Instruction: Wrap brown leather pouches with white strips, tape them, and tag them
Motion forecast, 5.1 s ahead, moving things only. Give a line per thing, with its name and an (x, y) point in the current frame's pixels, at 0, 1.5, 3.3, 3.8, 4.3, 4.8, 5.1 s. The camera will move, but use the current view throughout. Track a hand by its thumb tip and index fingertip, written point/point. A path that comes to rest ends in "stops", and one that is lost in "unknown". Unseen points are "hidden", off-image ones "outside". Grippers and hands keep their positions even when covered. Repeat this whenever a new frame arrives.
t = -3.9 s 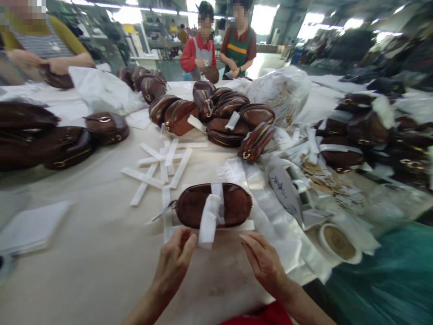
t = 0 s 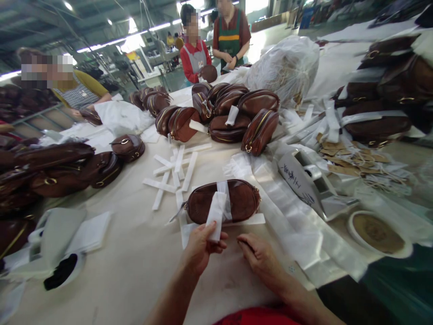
brown paper hang tag with string and white label: hidden hidden hidden outside (363, 122) (252, 182) (257, 192)
left hand: (217, 221)/(218, 227) (207, 231)/(206, 233) unknown
right hand: (241, 243)/(234, 244) (239, 241)/(235, 237) (336, 173)/(332, 169) outside/(410, 129) (373, 117)/(360, 124) (250, 176)/(247, 181) (254, 187)/(247, 190)

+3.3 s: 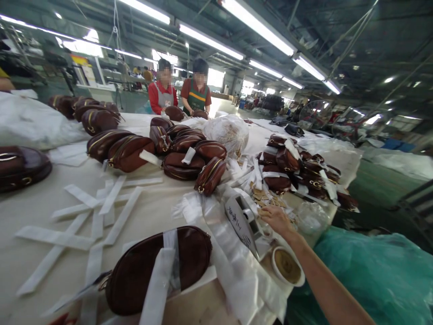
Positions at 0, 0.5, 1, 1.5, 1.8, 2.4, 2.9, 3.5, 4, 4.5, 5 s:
brown paper hang tag with string and white label: hidden (299, 188) (272, 189) (205, 235) (208, 246) (212, 263) (205, 269) (207, 268) (213, 268) (206, 275) (194, 283)
right hand: (263, 216)/(260, 212) (298, 189)/(291, 191) (276, 188)/(271, 189) (204, 231)/(200, 234) (207, 243)/(200, 245) (212, 262)/(204, 271) (203, 276)/(197, 276) (202, 289)/(202, 282) (209, 282)/(207, 277) (206, 283)/(205, 278) (195, 288)/(194, 284)

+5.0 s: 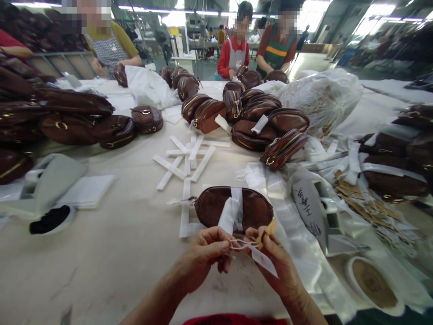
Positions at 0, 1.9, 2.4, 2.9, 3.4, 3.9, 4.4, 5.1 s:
brown paper hang tag with string and white label: (266, 233) hidden hidden (231, 268) (233, 281) (236, 297) hidden hidden

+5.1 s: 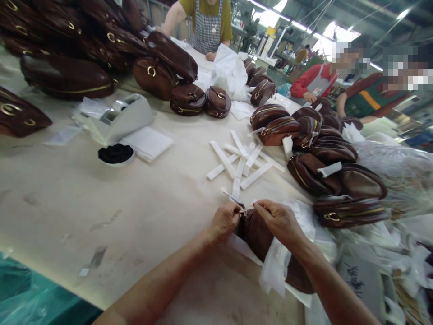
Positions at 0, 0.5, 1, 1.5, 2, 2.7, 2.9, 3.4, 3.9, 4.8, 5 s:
left hand: (237, 214)/(243, 214) (236, 215)/(243, 207) (235, 217)/(241, 217) (235, 219)/(241, 214) (224, 215)/(231, 215) (219, 212)/(226, 213) (221, 212)/(227, 212) (233, 212)/(236, 213) (231, 212)/(234, 214) (239, 202)/(234, 209) (237, 202)/(237, 206)
right hand: (256, 205)/(252, 211) (250, 201)/(252, 211) (247, 204)/(248, 213) (246, 207)/(247, 215) (244, 209)/(243, 213) (237, 211)/(238, 217) (238, 211)/(237, 217) (239, 211)/(237, 216) (239, 211)/(237, 216) (237, 212)/(233, 216) (236, 213)/(234, 214)

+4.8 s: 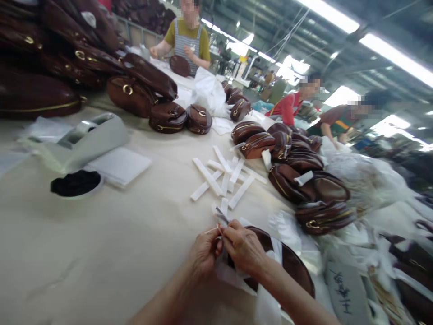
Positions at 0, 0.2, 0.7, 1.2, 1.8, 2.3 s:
left hand: (226, 224)/(222, 232) (225, 224)/(224, 228) (231, 229)/(230, 227) (229, 228)/(227, 216) (225, 230)/(222, 231) (209, 219)/(204, 221)
right hand: (225, 236)/(222, 241) (224, 238)/(223, 239) (245, 231)/(237, 224) (233, 227)/(228, 228) (221, 238)/(221, 238) (239, 228)/(238, 221)

